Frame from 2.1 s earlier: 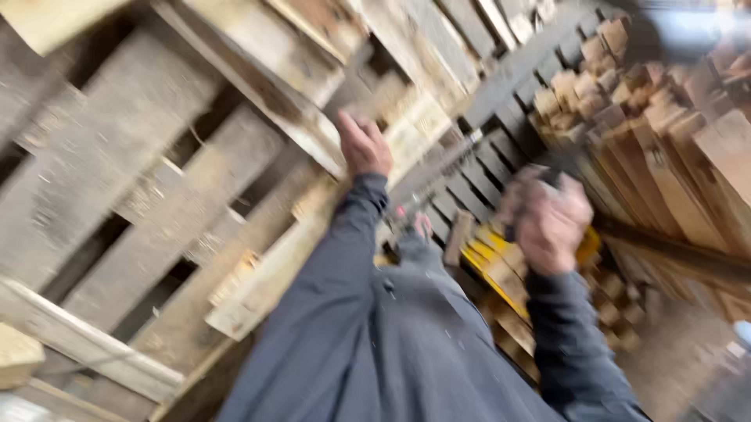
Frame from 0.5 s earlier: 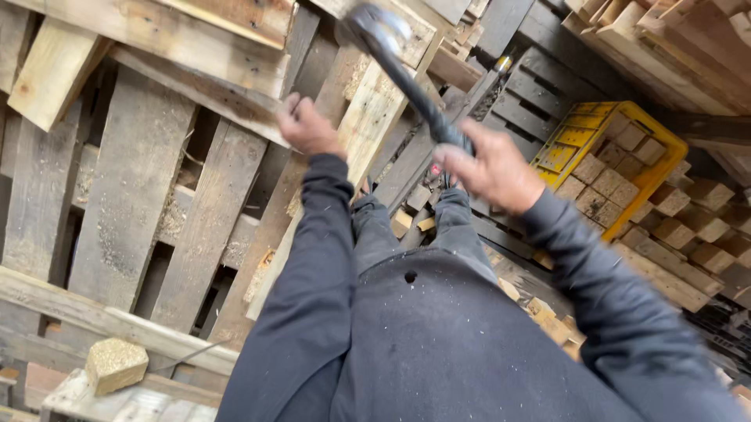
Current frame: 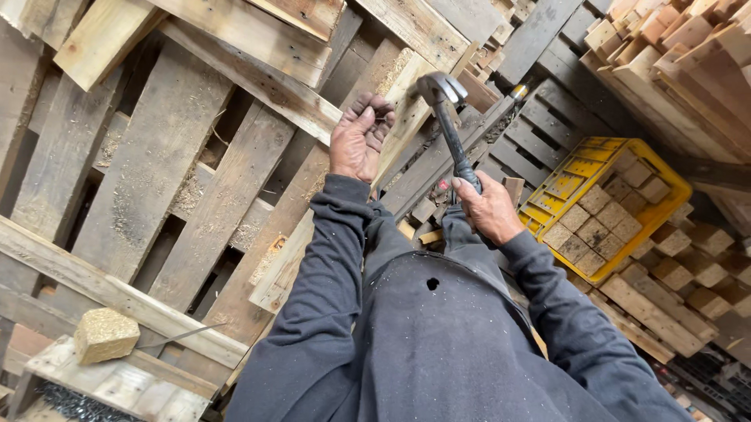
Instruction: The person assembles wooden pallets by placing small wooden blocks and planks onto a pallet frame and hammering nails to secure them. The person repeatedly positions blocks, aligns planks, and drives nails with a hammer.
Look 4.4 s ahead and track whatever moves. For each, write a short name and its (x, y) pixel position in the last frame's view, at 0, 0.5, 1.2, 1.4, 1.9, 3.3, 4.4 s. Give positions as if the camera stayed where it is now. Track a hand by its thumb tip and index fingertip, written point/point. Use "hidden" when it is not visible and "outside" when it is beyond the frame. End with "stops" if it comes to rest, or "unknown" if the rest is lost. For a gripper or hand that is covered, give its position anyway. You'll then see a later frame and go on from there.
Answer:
claw hammer with black handle: (452, 138) (461, 130) (464, 137) (481, 106) (532, 74) (453, 137) (214, 162)
left hand: (370, 106)/(371, 95) (378, 123)/(375, 127) (405, 93)/(402, 83) (388, 87)/(393, 64) (344, 73)/(330, 60) (340, 66)/(334, 56) (273, 240)/(272, 234)
right hand: (456, 183)/(464, 196) (466, 181)/(468, 190) (457, 184)/(464, 191) (480, 163)/(478, 164) (533, 150)/(530, 167) (461, 176)/(467, 189) (264, 180)/(252, 149)

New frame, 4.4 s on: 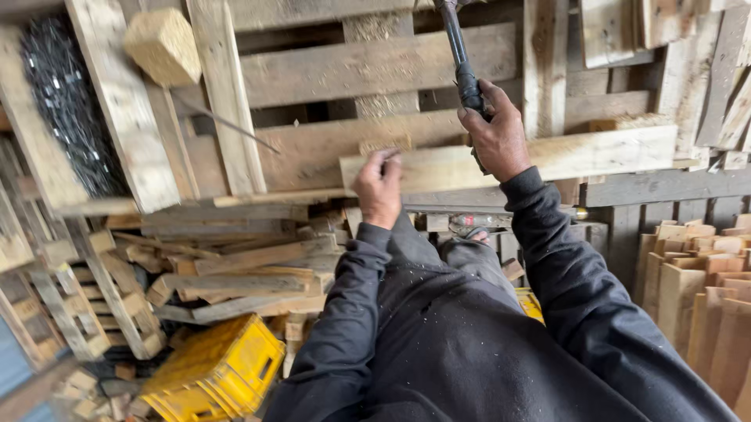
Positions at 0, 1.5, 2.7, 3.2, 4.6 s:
claw hammer with black handle: (459, 56) (421, 44) (421, 44) (421, 44) (539, 307)
long pale wooden plank: (522, 158) (502, 184) (509, 181) (528, 176) (528, 176)
left hand: (399, 157)/(400, 152) (461, 201)/(469, 148) (478, 203)/(490, 153) (415, 140)/(420, 131) (457, 164)/(450, 159)
right hand: (463, 111)/(478, 78) (448, 183)/(523, 180) (454, 188)/(519, 183) (502, 224)/(516, 208) (495, 326)/(497, 327)

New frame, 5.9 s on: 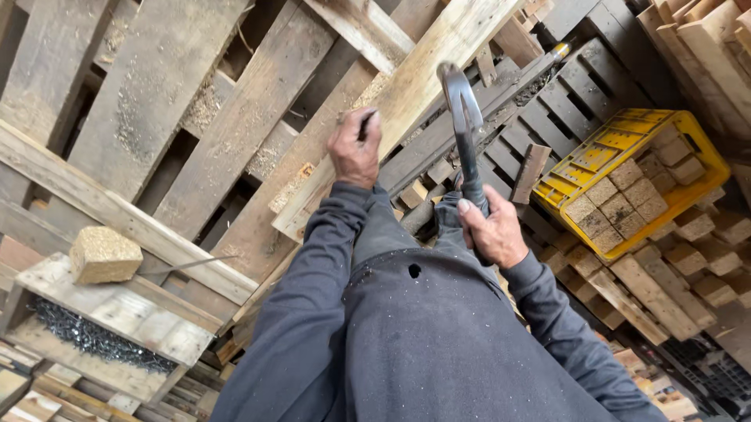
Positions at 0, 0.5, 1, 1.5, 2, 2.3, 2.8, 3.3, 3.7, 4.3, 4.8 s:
claw hammer with black handle: (467, 158) (464, 142) (443, 149) (447, 147) (449, 144) (698, 87) (634, 212) (457, 146) (306, 186) (113, 200) (125, 187)
left hand: (375, 114)/(371, 110) (396, 99)/(394, 92) (407, 99)/(406, 91) (365, 91)/(346, 51) (358, 79)/(339, 40) (362, 82)/(340, 40) (352, 74)/(331, 34) (340, 58)/(317, 34) (230, 254)/(225, 251) (141, 311)/(132, 314) (109, 350)/(114, 348)
right hand: (461, 203)/(459, 192) (469, 185)/(468, 196) (465, 193)/(472, 199) (474, 174)/(479, 185) (483, 173)/(490, 175) outside/(739, 146) (532, 200)/(522, 178) (493, 170)/(494, 178) (395, 147)/(407, 155) (220, 130)/(213, 102) (227, 116)/(209, 91)

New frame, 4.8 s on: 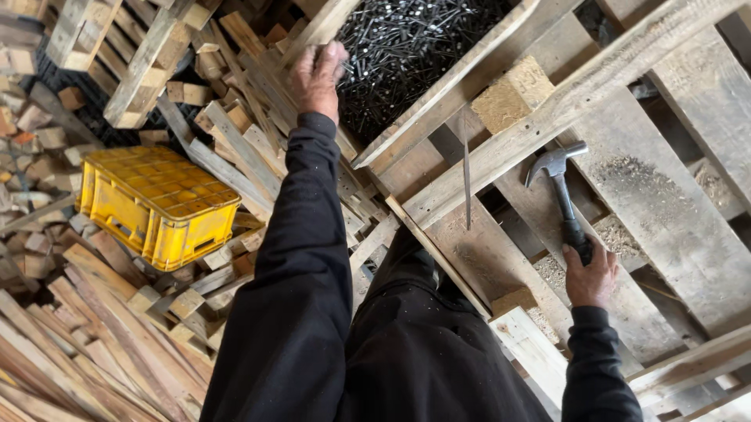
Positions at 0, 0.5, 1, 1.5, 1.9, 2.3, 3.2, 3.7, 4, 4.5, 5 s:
claw hammer with black handle: (564, 205) (547, 184) (547, 184) (547, 184) (547, 184) (547, 184) (566, 237) outside outside outside outside
handful of dark nails: hidden (363, 76) (347, 86) (335, 99) (401, 90) (511, 195) (514, 278) (533, 375) (548, 388) (542, 383) hidden
left hand: (334, 43)/(336, 52) (369, 84)/(367, 70) (343, 66)/(344, 65) (314, 75)/(327, 73) (366, 69)/(393, 71) (513, 176)/(513, 189) (519, 280)/(520, 280) (542, 391)/(539, 386) (551, 399)/(554, 394) (544, 393)/(550, 389) (546, 391)/(553, 390)
right hand: (563, 245)/(587, 232) (539, 228)/(565, 211) (380, 92)/(375, 68) (373, 74)/(376, 71) (409, 115)/(408, 96) (523, 218)/(534, 213) (554, 275)/(572, 270) outside outside outside outside

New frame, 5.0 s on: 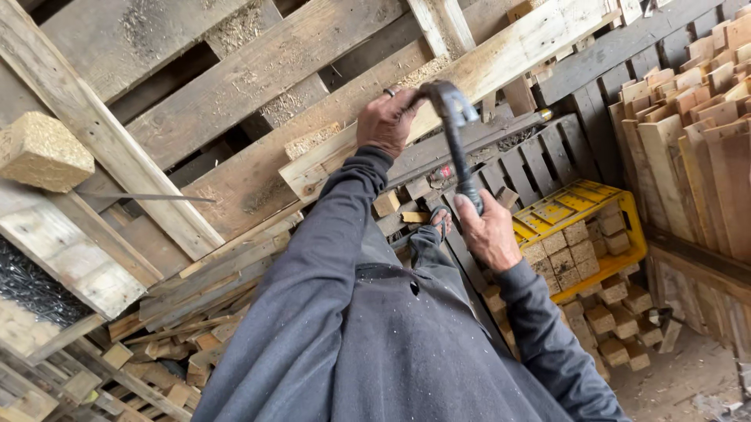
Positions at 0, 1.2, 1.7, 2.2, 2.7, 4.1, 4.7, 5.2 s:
claw hammer with black handle: (456, 152) outside outside outside (640, 40) (387, 37) stops
long pale wooden plank: (464, 82) (464, 82) (464, 82) (464, 82) (464, 82) (422, 97) (418, 96) (415, 94)
small chipboard block: (312, 141) (312, 141) (312, 141) (312, 141) (312, 141) (343, 130) (322, 132) (317, 135)
left hand: (421, 101)/(421, 91) (367, 55)/(360, 33) (371, 53)/(358, 19) (366, 47)/(363, 39) (370, 50)/(365, 35) (319, 170)/(310, 126) (324, 185)/(291, 133) (332, 180)/(288, 129)
right hand: (463, 200)/(468, 206) outside/(718, 202) outside outside (562, 152)/(550, 157) (366, 189)/(331, 129) (368, 166)/(322, 113) (363, 165)/(327, 112)

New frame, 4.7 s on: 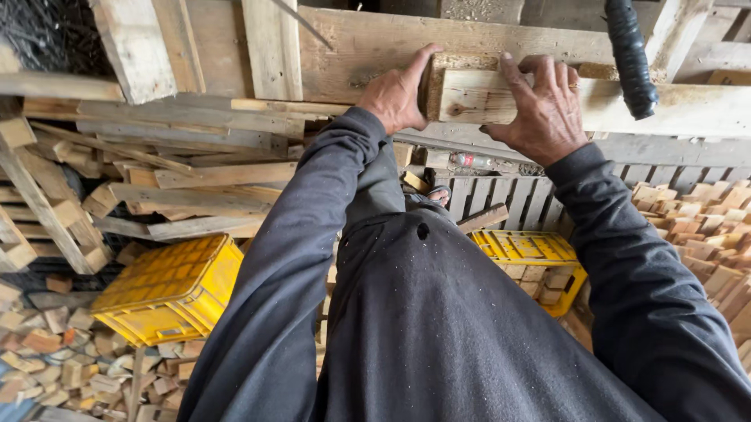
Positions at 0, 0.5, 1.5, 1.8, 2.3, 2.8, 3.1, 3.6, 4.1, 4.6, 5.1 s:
claw hammer with black handle: (622, 23) (622, 23) (622, 23) (622, 23) (622, 23) (622, 23) (622, 23) (622, 23) (622, 23) (622, 23) outside
long pale wooden plank: (616, 108) (617, 104) (599, 102) (589, 102) (583, 103) (590, 104) stops
small chipboard block: (460, 68) (453, 67) (466, 60) (467, 61) (468, 61) (467, 61) (465, 62) (469, 63) (477, 64) stops
handful of dark nails: hidden hidden hidden hidden hidden (399, 108) (415, 109) (412, 112) (401, 94) (437, 131) (461, 95)
left hand: (421, 120)/(436, 46) (433, 121)/(441, 40) (432, 115)/(434, 47) (426, 118)/(441, 48) (419, 117)/(436, 53) (433, 115)/(416, 77) (441, 102)/(433, 94) (435, 102)/(425, 98) (420, 89)/(416, 92) (430, 99)/(443, 91) (468, 69)/(468, 70)
right hand: (487, 135)/(504, 54) (488, 130)/(509, 56) (455, 112)/(483, 51) (453, 115)/(461, 61) (448, 116)/(465, 58) (454, 116)/(466, 57) (456, 117)/(469, 65) (453, 121)/(471, 61) (456, 115)/(470, 68) (592, 95)/(630, 60) (596, 54)/(614, 54)

